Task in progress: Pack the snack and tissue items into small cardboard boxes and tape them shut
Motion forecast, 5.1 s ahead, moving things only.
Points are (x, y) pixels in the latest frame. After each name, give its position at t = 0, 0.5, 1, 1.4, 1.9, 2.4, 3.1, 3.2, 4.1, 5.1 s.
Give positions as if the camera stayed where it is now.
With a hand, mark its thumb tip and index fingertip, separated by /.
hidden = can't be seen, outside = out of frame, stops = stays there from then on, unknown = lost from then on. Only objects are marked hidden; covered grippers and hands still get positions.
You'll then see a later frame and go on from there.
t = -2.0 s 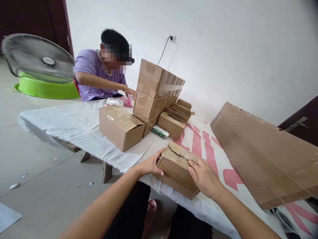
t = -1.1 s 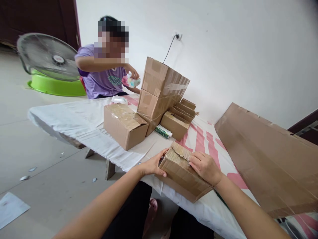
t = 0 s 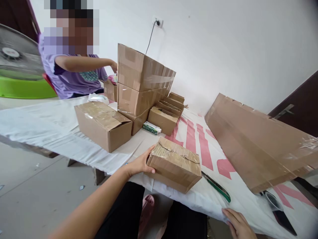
yellow snack box: hidden hidden hidden hidden hidden (176, 158) (176, 158) (176, 158) (190, 141) hidden
left hand: (154, 173)/(157, 144) (155, 173)/(157, 143) (154, 173)/(157, 144) (153, 174)/(158, 144) (153, 174)/(158, 144) (155, 174)/(158, 144) (153, 176)/(159, 145) (149, 171)/(157, 144) (166, 150)/(168, 137) (142, 165)/(150, 146)
right hand: (227, 218)/(221, 210) (223, 207)/(218, 205) (201, 175)/(199, 166) (202, 176)/(204, 169) (200, 178)/(202, 173) (190, 176)/(185, 172) (185, 165)/(187, 155) (186, 168)/(187, 159) (202, 143)/(204, 137) unknown

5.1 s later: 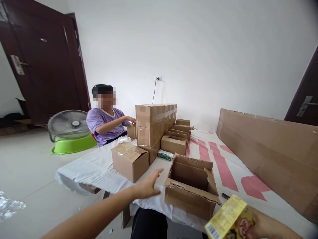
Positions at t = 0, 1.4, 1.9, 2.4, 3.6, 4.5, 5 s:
small cardboard box with torn flaps: (190, 188) (174, 148) (174, 143) stops
yellow snack box: hidden (184, 162) (180, 158) (174, 156) stops
left hand: (160, 189)/(165, 170) (172, 159)/(172, 150) (185, 167)/(187, 158) (171, 161)/(168, 151) (169, 160)/(166, 154) (175, 166)/(172, 158) (183, 184)/(178, 174)

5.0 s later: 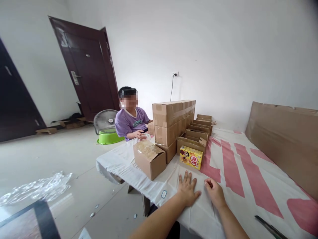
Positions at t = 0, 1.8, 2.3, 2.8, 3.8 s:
small taped cardboard box: (150, 159) (150, 158) (185, 186) (211, 205) (218, 208)
green utility knife: (270, 228) (270, 228) (270, 228) (270, 228) (208, 173)
left hand: (201, 191)/(196, 179) (143, 144)/(138, 140) (170, 170)/(164, 162) (185, 187)/(187, 181) (187, 186)/(192, 176)
right hand: (205, 181)/(204, 182) (204, 187)/(203, 188) (218, 179)/(210, 181) unknown

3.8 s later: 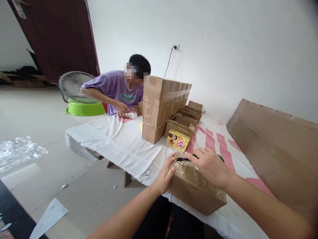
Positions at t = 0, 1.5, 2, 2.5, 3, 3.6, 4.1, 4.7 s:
small taped cardboard box: (197, 186) (196, 184) (195, 186) (195, 184) (191, 180) (193, 182) (190, 184) (190, 184)
green utility knife: (199, 158) (235, 198) (237, 200) (241, 204) (246, 210) stops
left hand: (174, 168)/(179, 159) (174, 168)/(179, 160) (174, 167)/(179, 160) (174, 167)/(179, 160) (174, 167)/(178, 159) (174, 167)/(178, 160) (175, 168)/(181, 166) (175, 169)/(181, 166)
right hand: (199, 159)/(187, 155) (239, 202)/(232, 190) (205, 162)/(207, 169) (214, 172)/(214, 178) outside (259, 223)/(258, 223) (202, 176)/(200, 176) (201, 171)/(199, 175)

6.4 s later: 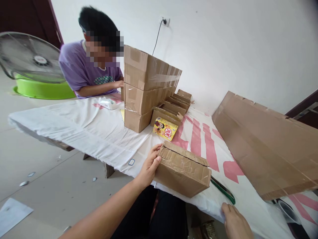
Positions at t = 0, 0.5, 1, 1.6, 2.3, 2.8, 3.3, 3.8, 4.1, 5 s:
small taped cardboard box: (182, 170) (183, 172) (178, 172) (179, 172) (181, 174) (182, 174) (182, 173) (178, 168) (164, 147) (164, 147)
red snack packet: hidden hidden hidden (179, 163) (179, 163) (179, 163) (180, 163) (202, 158) (239, 146) (231, 118)
left hand: (161, 156)/(168, 153) (161, 157)/(168, 153) (161, 157)/(167, 153) (155, 158)/(166, 158) (166, 175)/(164, 160) (167, 174)/(164, 160) (162, 181)/(164, 142) (160, 172)/(159, 136) (144, 147)/(148, 126) (217, 117)/(205, 106)
right hand: (234, 219)/(222, 213) (216, 186)/(215, 182) (190, 161)/(188, 161) (186, 185)/(183, 174) (190, 163)/(187, 155) (188, 166)/(189, 162) (191, 165)/(189, 168) (214, 153)/(210, 152) (244, 134)/(238, 135) (235, 118)/(217, 113)

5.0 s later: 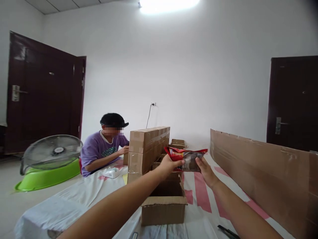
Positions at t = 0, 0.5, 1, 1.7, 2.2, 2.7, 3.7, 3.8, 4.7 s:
small taped cardboard box: (164, 202) (164, 202) (165, 191) (166, 179) (167, 176) stops
red snack packet: (186, 160) (180, 234) (150, 215) (158, 198) (160, 195) (161, 194) stops
left hand: (185, 161)/(182, 154) outside/(172, 235) (145, 223)/(139, 201) (154, 198)/(150, 193) (153, 198)/(146, 193) (154, 196)/(149, 192) stops
right hand: (198, 156)/(192, 155) outside/(181, 234) (176, 212)/(182, 207) (178, 206)/(179, 200) (176, 209)/(177, 203) (172, 208)/(174, 202) (171, 215)/(171, 207) (171, 215)/(171, 207) (169, 220)/(169, 211)

